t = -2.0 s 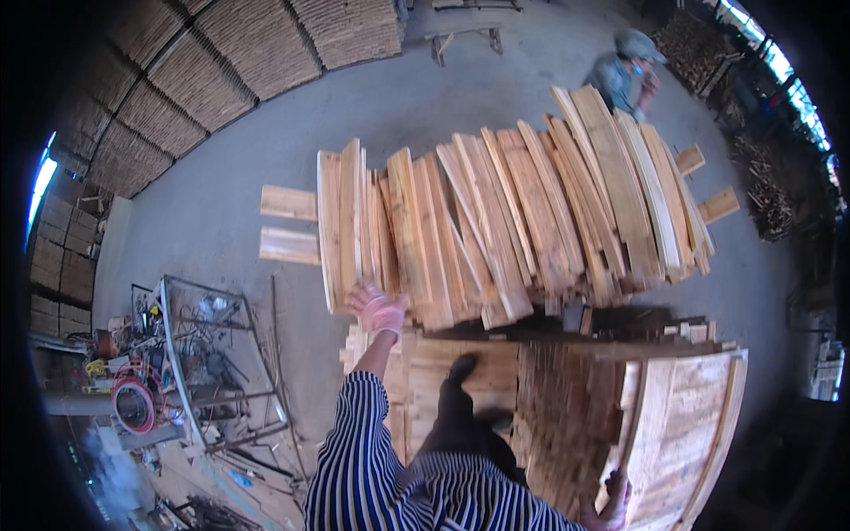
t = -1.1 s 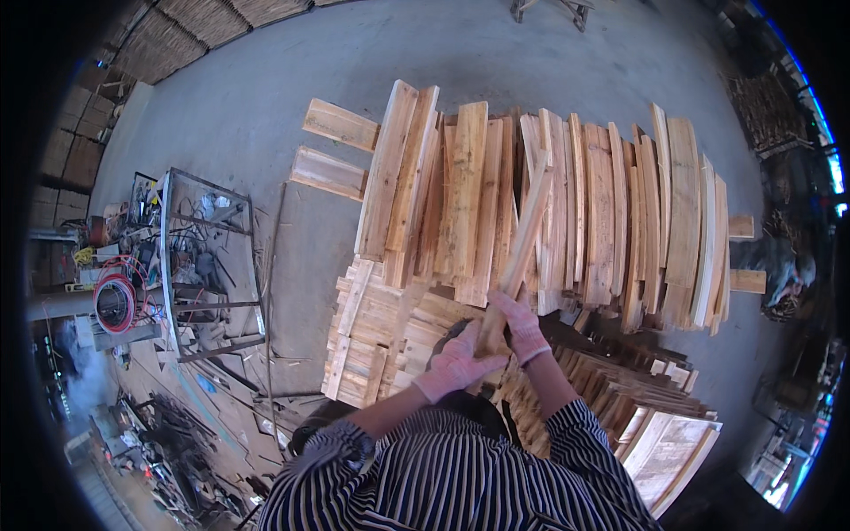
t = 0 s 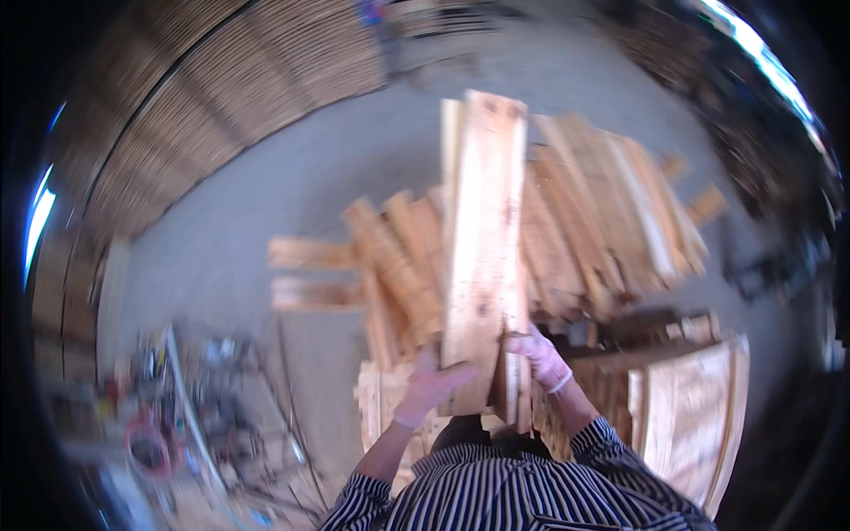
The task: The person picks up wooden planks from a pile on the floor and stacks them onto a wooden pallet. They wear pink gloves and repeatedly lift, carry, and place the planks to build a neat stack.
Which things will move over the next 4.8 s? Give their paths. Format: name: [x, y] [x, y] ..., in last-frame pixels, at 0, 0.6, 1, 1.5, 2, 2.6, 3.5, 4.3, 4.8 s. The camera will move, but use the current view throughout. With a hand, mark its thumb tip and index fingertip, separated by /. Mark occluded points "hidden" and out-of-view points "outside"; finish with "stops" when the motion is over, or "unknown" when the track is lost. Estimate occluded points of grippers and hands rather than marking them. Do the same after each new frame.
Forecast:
bundle of wooden planks: [485, 252] [790, 236] [785, 383] [705, 416] [673, 409] [664, 383] [652, 392] [654, 379] [646, 369]
dark-grained wooden plank: [728, 425] [728, 425] [728, 425] [728, 425] [728, 425] [728, 425] outside [654, 459] [647, 465]
left hand: [475, 371]/[457, 335] [695, 292]/[703, 246] [731, 376]/[745, 357] [687, 395]/[697, 369] [677, 395]/[698, 344] [656, 324]/[673, 300] [654, 321]/[673, 297] [669, 327]/[657, 324] [673, 323]/[667, 286]
right hand: [508, 345]/[506, 319] [693, 377]/[759, 341] [728, 411]/[766, 396] [682, 486]/[698, 505] [672, 475]/[689, 492] [666, 473]/[685, 487] outside [661, 452]/[674, 460] [658, 448]/[679, 457]

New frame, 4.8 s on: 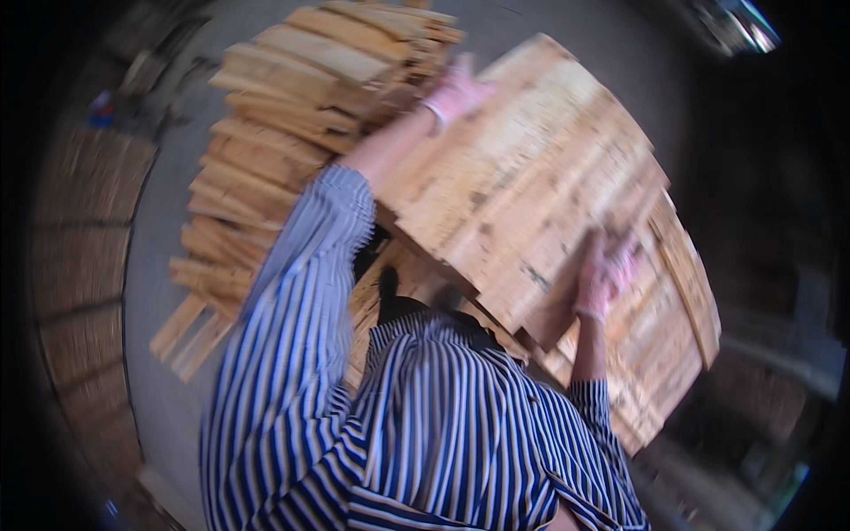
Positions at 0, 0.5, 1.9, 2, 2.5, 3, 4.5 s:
bundle of wooden planks: hidden [217, 286] [262, 298] [263, 271] [299, 230] [270, 242] [488, 19]
left hand: [499, 88]/[465, 60] [299, 282]/[286, 297] [340, 326]/[329, 321] [332, 320]/[320, 309] [286, 281]/[265, 301] [282, 255]/[266, 280] [432, 65]/[449, 46]
right hand: [599, 232]/[635, 227] [592, 232]/[626, 212] [281, 302]/[287, 305] [296, 282]/[293, 280] [341, 258]/[336, 244] [301, 277]/[310, 232] [439, 179]/[567, 84]

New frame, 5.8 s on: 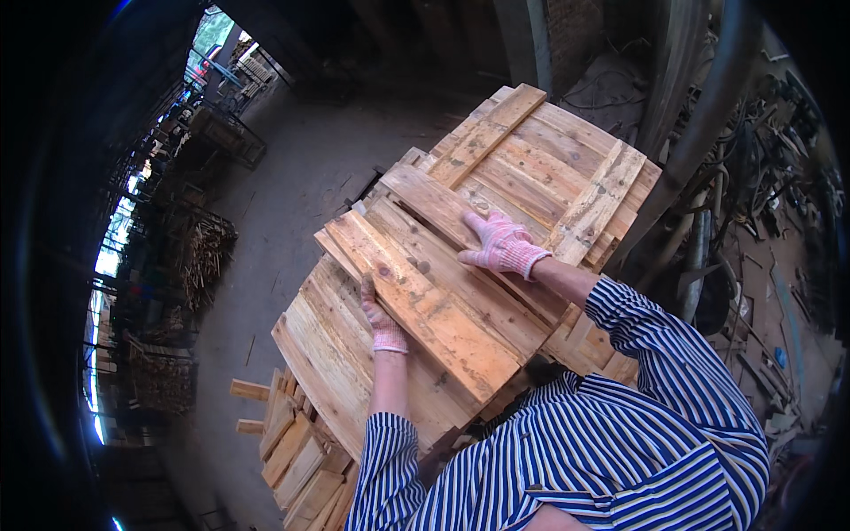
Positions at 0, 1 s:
bundle of wooden planks: [432, 292] [439, 230]
left hand: [368, 278]/[374, 260] [437, 202]/[448, 201]
right hand: [457, 262]/[466, 224] [460, 233]/[463, 200]

